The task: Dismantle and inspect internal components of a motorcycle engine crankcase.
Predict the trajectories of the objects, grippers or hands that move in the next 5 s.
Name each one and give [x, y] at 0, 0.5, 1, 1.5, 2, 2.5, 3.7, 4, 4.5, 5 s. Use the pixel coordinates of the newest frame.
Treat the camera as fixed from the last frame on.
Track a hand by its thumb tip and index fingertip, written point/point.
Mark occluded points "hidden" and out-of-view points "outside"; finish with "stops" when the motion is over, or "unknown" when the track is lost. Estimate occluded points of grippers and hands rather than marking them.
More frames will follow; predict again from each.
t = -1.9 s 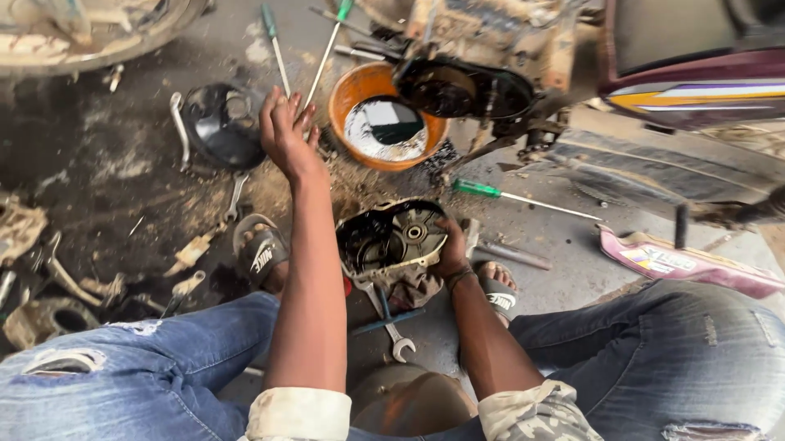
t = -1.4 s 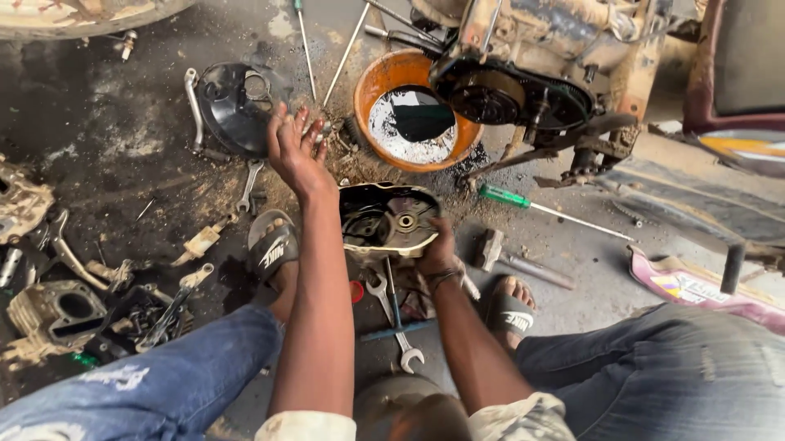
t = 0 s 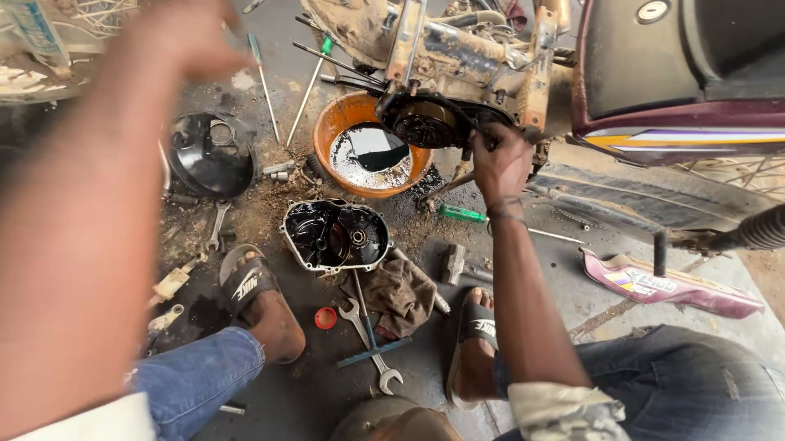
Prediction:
dirty brown rag: [395, 295] [395, 295] [395, 295] [395, 295] [395, 295] [395, 295] [352, 188] [307, 167] [330, 125] [383, 162]
left hand: [258, 75]/[242, 41] [303, 160]/[303, 119] [311, 189]/[305, 150] [307, 214]/[307, 175] [314, 222]/[318, 185] [310, 218]/[316, 186] [383, 174]/[359, 144] [348, 192]/[303, 132] [386, 182]/[337, 100] [221, 14]/[300, 52]
right hand: [476, 133]/[482, 127] [377, 202]/[381, 201] [448, 234]/[459, 224] [457, 162]/[453, 162] [453, 164]/[452, 168] [407, 196]/[405, 200] [370, 183]/[372, 153] [318, 177]/[320, 149] [355, 160]/[348, 135] [420, 141]/[410, 116]

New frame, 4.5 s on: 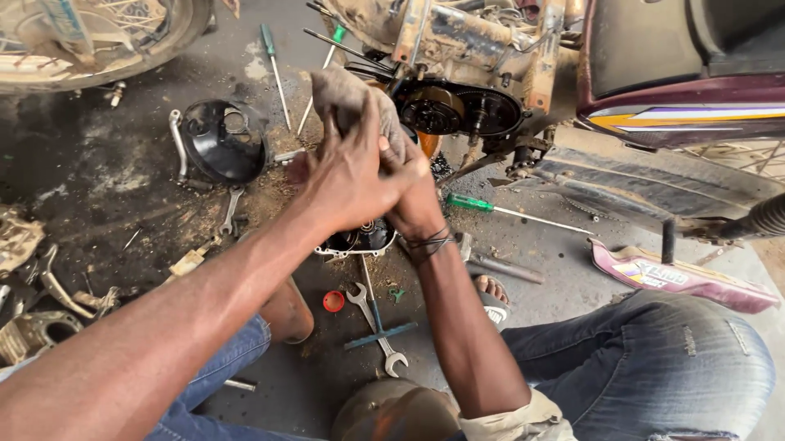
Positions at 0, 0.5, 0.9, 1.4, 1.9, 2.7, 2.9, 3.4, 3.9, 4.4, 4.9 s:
dirty brown rag: [357, 113] [407, 148] [373, 176] [397, 129] [396, 186] [462, 145] [340, 129] [373, 156] [424, 175] [403, 159] [424, 160]
left hand: [409, 168]/[363, 89] [270, 4]/[332, 41] [393, 109]/[384, 73] [449, 178]/[424, 131] [403, 51]/[374, 3] [520, 162]/[507, 62] [437, 108]/[412, 65] [361, 129]/[393, 109] [426, 140]/[450, 131] [408, 138]/[412, 109] [413, 162]/[406, 137]
right hand: [379, 147]/[372, 123] [443, 127]/[433, 103] [393, 121]/[394, 97] [423, 124]/[403, 106] [401, 138]/[413, 106] [479, 107]/[458, 92] [386, 138]/[388, 108] [383, 164]/[392, 144] [468, 146]/[449, 153] [482, 155]/[417, 127] [493, 150]/[435, 140]

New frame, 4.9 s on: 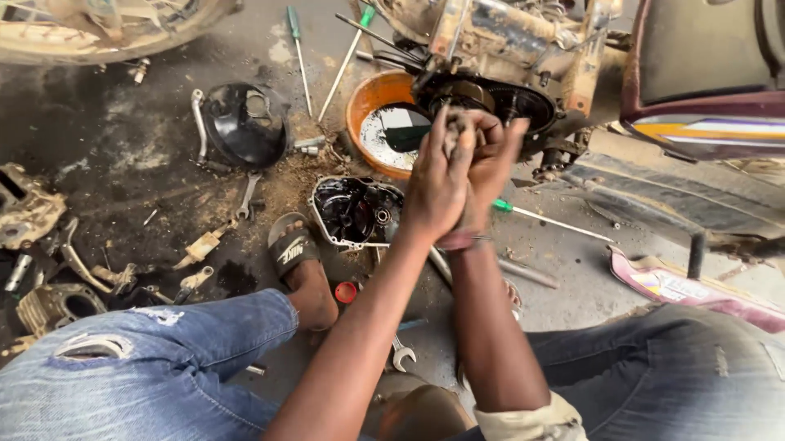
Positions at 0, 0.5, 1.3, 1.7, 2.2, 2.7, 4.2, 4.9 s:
dirty brown rag: [456, 137] [396, 139] [441, 202] [481, 278] [500, 286] stops
blue T-handle socket wrench: [406, 325] [406, 325] [406, 325] [406, 325] [406, 325] [443, 295] [458, 187] [458, 191]
left hand: [453, 132]/[445, 108] [430, 134]/[415, 118] [449, 176]/[441, 191] [414, 180]/[390, 184] [420, 188]/[401, 180] [438, 171]/[424, 166] [453, 176]/[451, 180] [449, 177]/[449, 175]
right hand: [532, 127]/[473, 114] [441, 163]/[420, 144] [431, 206]/[437, 201] [440, 251]/[461, 247] [385, 312]/[400, 302] [448, 293]/[452, 300] [447, 257]/[426, 251] [444, 249]/[421, 252]

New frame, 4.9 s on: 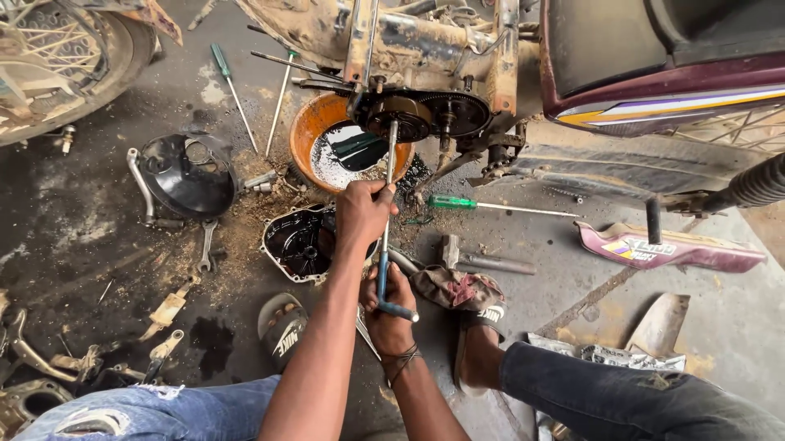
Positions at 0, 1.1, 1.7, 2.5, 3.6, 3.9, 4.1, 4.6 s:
blue T-handle socket wrench: [388, 214] [378, 202] [381, 210] [371, 203] [372, 209] stops
left hand: [389, 193]/[389, 191] [384, 203]/[384, 204] [384, 202]/[385, 206] [374, 197]/[377, 194] [383, 194]/[374, 190] [376, 193]/[370, 179] [375, 194]/[369, 171] [383, 189]/[371, 168]
right hand: [397, 266]/[375, 274] [379, 260]/[393, 257] [372, 271]/[364, 261] [344, 269]/[350, 262] [365, 255]/[357, 251] [366, 259]/[355, 250] [364, 263]/[359, 259] [363, 264]/[363, 262]

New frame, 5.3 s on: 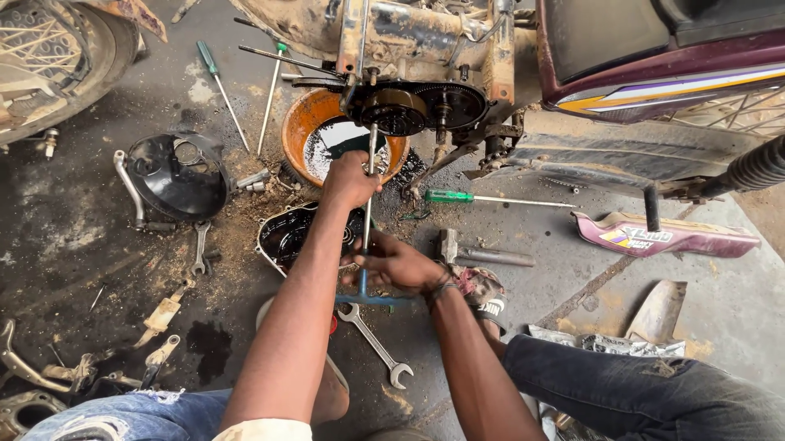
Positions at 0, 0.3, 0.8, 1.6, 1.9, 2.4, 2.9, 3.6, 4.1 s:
blue T-handle socket wrench: [368, 211] [369, 214] [375, 220] [369, 227] [373, 227] [367, 253] [372, 259] [388, 200] [401, 202]
left hand: [380, 181]/[371, 167] [380, 175]/[368, 154] [382, 156]/[371, 143] [377, 151]/[374, 143] [368, 146]/[368, 141] [323, 192]/[327, 189] [286, 234]/[284, 235] [379, 166]/[386, 172] [404, 171]/[406, 172]
right hand: [361, 260]/[353, 246] [360, 269]/[360, 262] [362, 269]/[365, 263] [361, 269]/[356, 253] [370, 274]/[363, 258] [387, 295]/[385, 283] [388, 296]/[388, 288] [389, 240]/[374, 227] [402, 241]/[387, 225]

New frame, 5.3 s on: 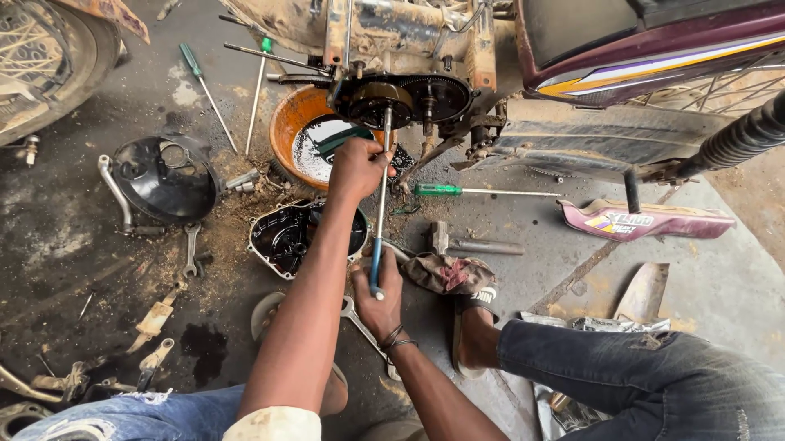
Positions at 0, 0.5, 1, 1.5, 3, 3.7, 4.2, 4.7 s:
blue T-handle socket wrench: [383, 196] [385, 195] [381, 196] [360, 211] [350, 241] [347, 225] [349, 236] [346, 238]
left hand: [387, 156]/[387, 157] [388, 179]/[383, 174] [384, 165]/[379, 172] [365, 174]/[356, 166] [365, 147]/[360, 157] [352, 145]/[350, 150] [360, 152]/[351, 153] [358, 149]/[352, 152]
right hand: [359, 270]/[367, 254] [367, 298]/[399, 241] [368, 270]/[384, 259] [354, 251]/[352, 253] [351, 281]/[340, 263] [347, 283]/[348, 276] [341, 288]/[344, 283] [336, 291]/[341, 288]

